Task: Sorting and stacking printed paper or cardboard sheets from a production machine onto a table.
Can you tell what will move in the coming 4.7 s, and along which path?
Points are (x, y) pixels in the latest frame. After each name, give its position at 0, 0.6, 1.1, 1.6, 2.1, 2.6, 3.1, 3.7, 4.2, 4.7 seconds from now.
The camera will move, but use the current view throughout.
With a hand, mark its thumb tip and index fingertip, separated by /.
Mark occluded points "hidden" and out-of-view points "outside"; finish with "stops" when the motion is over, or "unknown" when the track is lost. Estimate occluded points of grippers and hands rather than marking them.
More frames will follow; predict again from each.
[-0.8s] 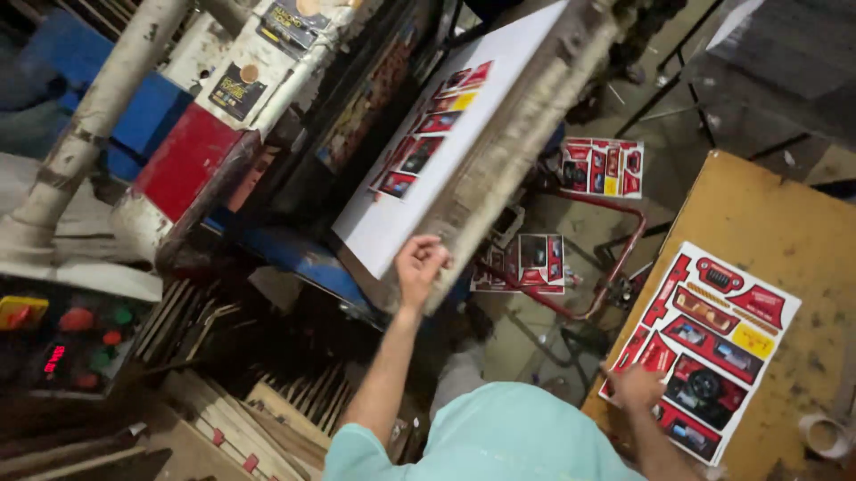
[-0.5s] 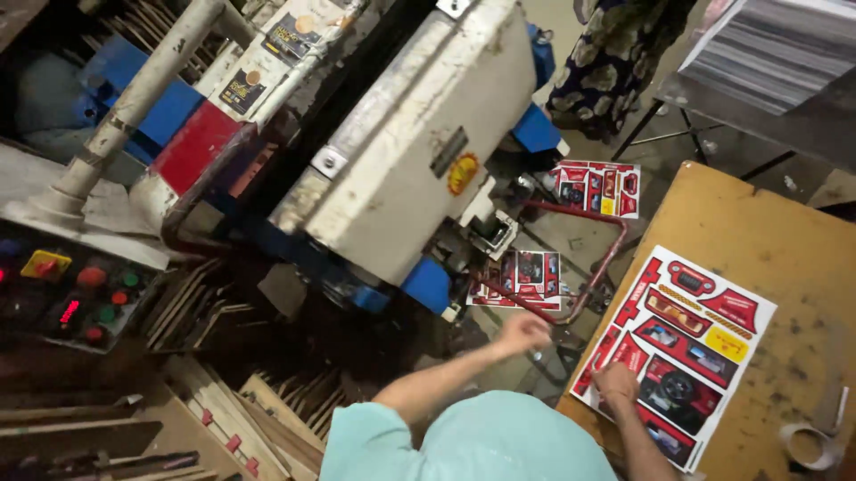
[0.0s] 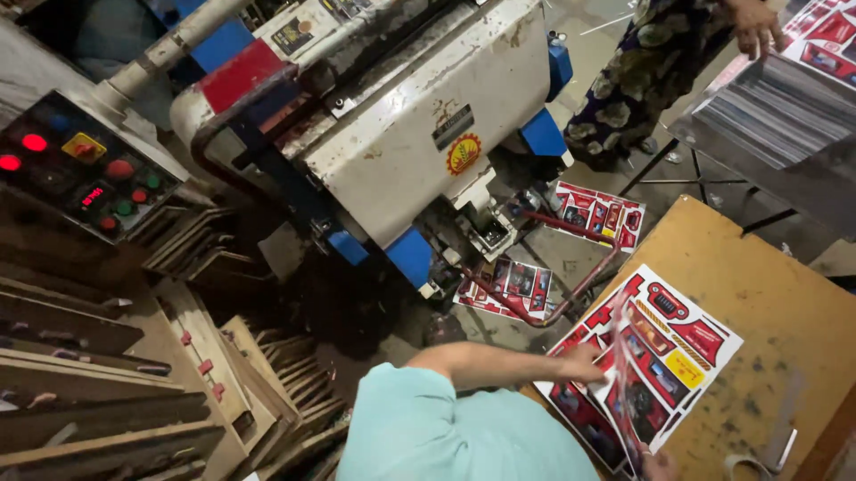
red printed car sticker sheet: (629, 387) (551, 159) (508, 148) (463, 107) (463, 107) (463, 107) (463, 107) (463, 107) hidden hidden
red printed car sticker sheet: (659, 358) (659, 358) (659, 358) (659, 358) (659, 358) (618, 358) (553, 150) (475, 107) (448, 46) (448, 46)
left hand: (603, 380)/(601, 369) (459, 206)/(458, 199) (445, 178)/(437, 176) (423, 187)/(422, 176) (544, 347)/(543, 335) (592, 351)/(595, 338) (473, 199)/(472, 190) (441, 178)/(431, 175) (445, 199)/(444, 190) (567, 377)/(564, 368)
right hand: (637, 435)/(649, 434) (559, 268)/(571, 245) (527, 226)/(540, 211) (571, 333)/(594, 353) (550, 352)/(572, 361) (619, 399)/(635, 403) (563, 264)/(572, 244) (524, 215)/(528, 203) (555, 388)/(581, 390) (574, 364)/(577, 370)

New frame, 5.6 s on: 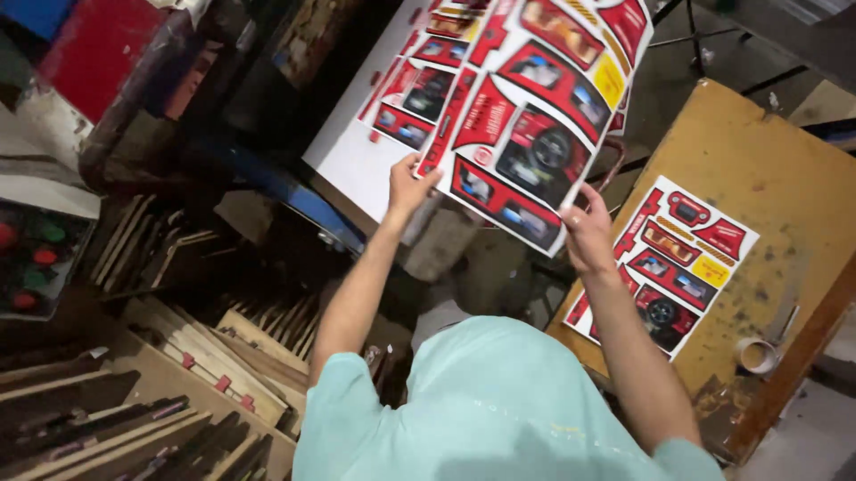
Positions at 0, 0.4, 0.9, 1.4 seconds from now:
red printed car sticker sheet: (542, 107) (498, 104) (420, 63) hidden
left hand: (440, 171)/(436, 163) (424, 149)/(415, 148) (373, 172)/(363, 160) (553, 317)/(552, 302)
right hand: (562, 210)/(574, 183) (526, 188)/(536, 169) (597, 267)/(610, 275) (579, 319)/(590, 324)

